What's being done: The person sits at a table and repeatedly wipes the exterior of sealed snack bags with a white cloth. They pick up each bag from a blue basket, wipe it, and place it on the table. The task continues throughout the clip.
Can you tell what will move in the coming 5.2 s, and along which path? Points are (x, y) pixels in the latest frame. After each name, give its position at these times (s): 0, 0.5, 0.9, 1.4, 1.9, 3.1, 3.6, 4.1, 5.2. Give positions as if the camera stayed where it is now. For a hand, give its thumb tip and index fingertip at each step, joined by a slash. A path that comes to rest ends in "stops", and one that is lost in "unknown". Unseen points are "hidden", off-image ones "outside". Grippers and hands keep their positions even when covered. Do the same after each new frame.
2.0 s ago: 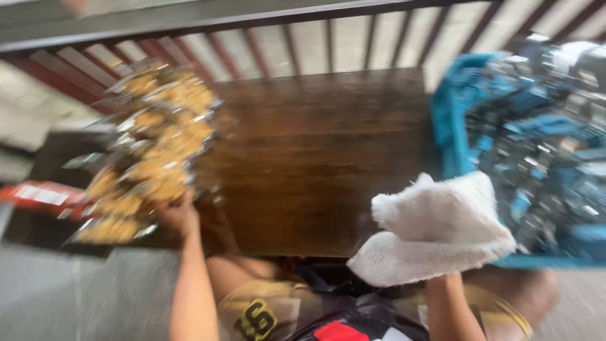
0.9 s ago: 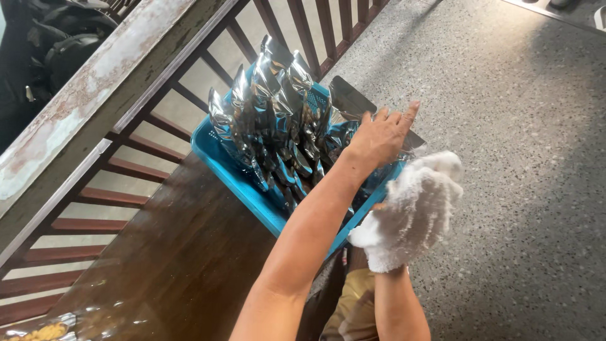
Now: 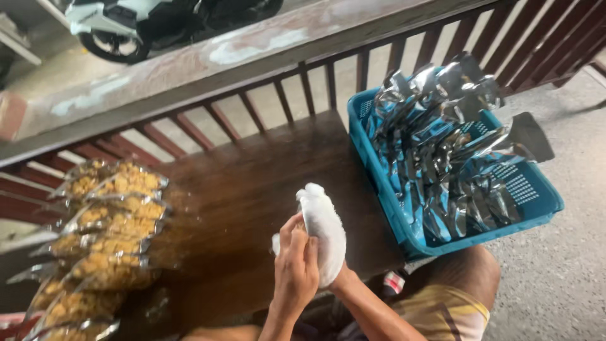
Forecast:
white cloth: (322, 232) (323, 238) (329, 261) (302, 237) (326, 247) (322, 252) (327, 258) stops
foil-backed snack bag: (302, 227) (292, 221) (302, 244) (287, 257) (290, 247) (272, 263) (273, 264) (275, 263) (269, 270)
left hand: (306, 237)/(309, 223) (303, 242)/(302, 242) (291, 260)/(275, 220) (301, 266)/(284, 250) (305, 253)/(288, 242) (304, 246)/(298, 246) (303, 241)/(298, 243) (304, 245)/(300, 246) (299, 250)/(298, 247)
right hand: (312, 224)/(309, 207) (297, 229)/(292, 221) (309, 271)/(302, 259) (301, 261)/(295, 241) (309, 243)/(300, 230) (306, 256)/(302, 248) (315, 266)/(311, 252) (317, 265)/(314, 251) (313, 267)/(308, 255)

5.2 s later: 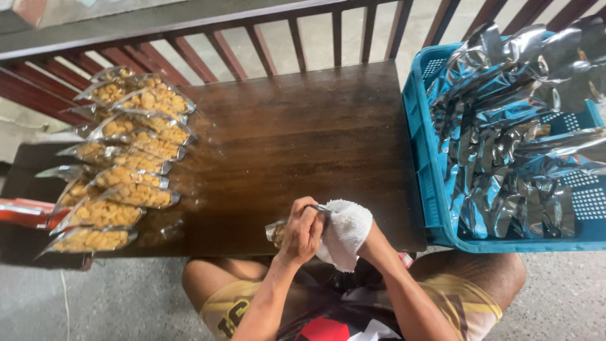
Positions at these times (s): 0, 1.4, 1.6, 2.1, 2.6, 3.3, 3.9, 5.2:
white cloth: (345, 232) hidden hidden hidden hidden hidden hidden (360, 221)
foil-backed snack bag: (288, 230) (134, 208) stops
foil-backed snack bag: (566, 154) (566, 154) (566, 154) outside outside (380, 201) (371, 208) (327, 214)
left hand: (319, 215)/(319, 212) (167, 199)/(151, 214) (287, 194)/(295, 200) (569, 125)/outside (555, 147)/(544, 140) (349, 202)/(347, 209) (326, 216)/(334, 207) (328, 208)/(312, 196)

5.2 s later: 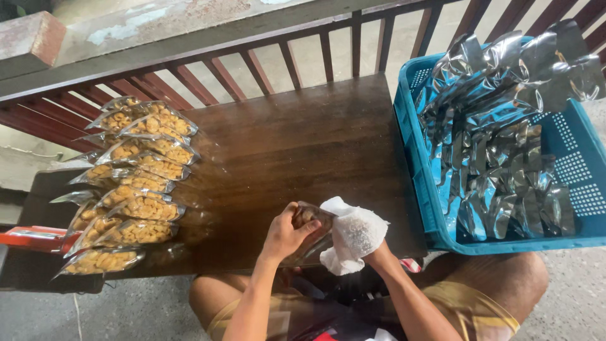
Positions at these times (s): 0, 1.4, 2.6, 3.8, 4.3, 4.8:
white cloth: (353, 234) (346, 245) (347, 241) (347, 245) (340, 245) (345, 243)
foil-backed snack bag: (312, 230) (289, 239) (298, 237) (308, 232) (294, 235) (297, 236)
left hand: (319, 224)/(305, 212) (316, 215)/(312, 219) (325, 226)/(313, 222) (315, 226)/(312, 224) (307, 220)/(306, 221) (314, 222)/(311, 225)
right hand: (337, 232)/(337, 220) (324, 256)/(327, 243) (337, 248)/(335, 234) (334, 258)/(332, 243) (320, 255)/(319, 243) (326, 250)/(324, 241)

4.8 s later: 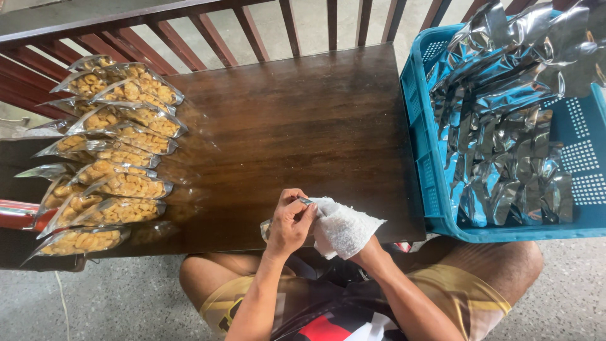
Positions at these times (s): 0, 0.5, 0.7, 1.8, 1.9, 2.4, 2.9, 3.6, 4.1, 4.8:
white cloth: (345, 228) (345, 229) (345, 229) (346, 227) (345, 226) (316, 242) (418, 177) outside outside (351, 212)
foil-backed snack bag: (295, 220) (302, 217) (301, 218) (292, 227) (298, 225) (151, 246) (115, 225) stops
foil-backed snack bag: hidden hidden hidden hidden hidden hidden hidden (560, 49) (565, 56) (322, 213)
left hand: (314, 206)/(311, 209) (316, 212)/(310, 211) (315, 212)/(311, 210) (315, 220)/(307, 210) (309, 235)/(290, 209) (185, 240)/(164, 242) (155, 231)/(168, 235) (525, 84)/(566, 75) (531, 76)/(530, 68) (325, 204)/(326, 188)
right hand: (325, 235)/(322, 226) (327, 236)/(327, 225) (324, 235)/(324, 223) (324, 226)/(319, 212) (327, 229)/(327, 213) (313, 237)/(310, 223) (394, 176)/(381, 154) (585, 167)/(584, 142) outside (309, 213)/(320, 176)

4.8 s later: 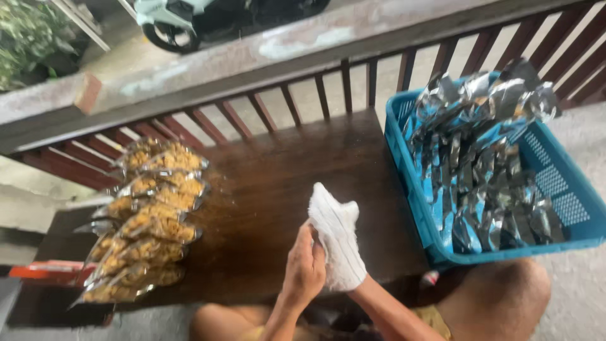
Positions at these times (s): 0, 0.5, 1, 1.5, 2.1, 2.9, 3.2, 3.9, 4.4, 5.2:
white cloth: (337, 235) (334, 239) (350, 235) (344, 251) (344, 244) (336, 250) (336, 255) (335, 257) (341, 254) (345, 253)
foil-backed snack bag: (313, 237) (302, 229) (299, 226) (292, 245) (307, 238) (288, 226) (287, 231) (282, 237) (275, 240) (289, 244)
left hand: (318, 232)/(318, 218) (295, 238)/(299, 234) (279, 243)/(283, 232) (303, 250)/(286, 236) (313, 254)/(309, 231) (298, 234)/(300, 236) (304, 238)/(302, 237) (294, 235)/(298, 236) (316, 236)/(311, 239) (307, 267)/(287, 241)
right hand: (303, 237)/(310, 207) (297, 244)/(307, 215) (311, 243)/(316, 208) (320, 253)/(317, 241) (319, 249)/(318, 235) (315, 256)/(301, 215) (311, 258)/(299, 232) (312, 271)/(307, 268) (324, 262)/(320, 249) (316, 265)/(307, 239)

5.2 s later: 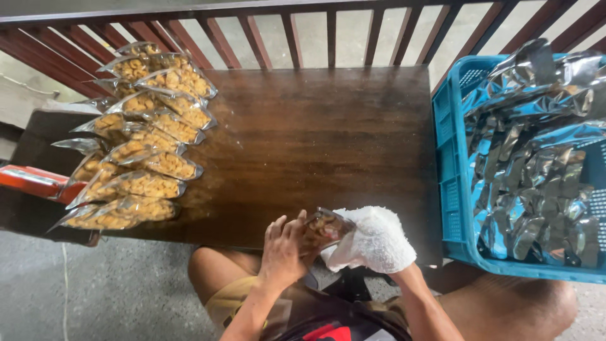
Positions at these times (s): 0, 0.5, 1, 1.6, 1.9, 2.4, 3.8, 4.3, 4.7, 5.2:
white cloth: (373, 240) (439, 244) (580, 183) outside (595, 203) (452, 210) (389, 202) (393, 226) (390, 217) (382, 226)
foil-backed snack bag: (324, 230) (226, 105) (226, 65) stops
foil-backed snack bag: hidden hidden (563, 32) (523, 53) outside (525, 197) (382, 212) (381, 209) (383, 188) (372, 193)
left hand: (321, 240)/(303, 208) (248, 118)/(215, 110) (287, 90)/(284, 87) (490, 39)/(490, 37) (484, 72)/(475, 66) (388, 188)/(393, 173) (350, 221)/(336, 201) (358, 207)/(343, 195) (354, 190)/(348, 190) (354, 189)/(349, 188)
right hand: (337, 245)/(330, 214) (408, 237)/(413, 230) (583, 149)/(587, 145) outside (575, 156)/(568, 150) (407, 179)/(410, 171) (356, 212)/(357, 193) (364, 207)/(358, 197) (363, 210)/(364, 209) (353, 235)/(357, 211)

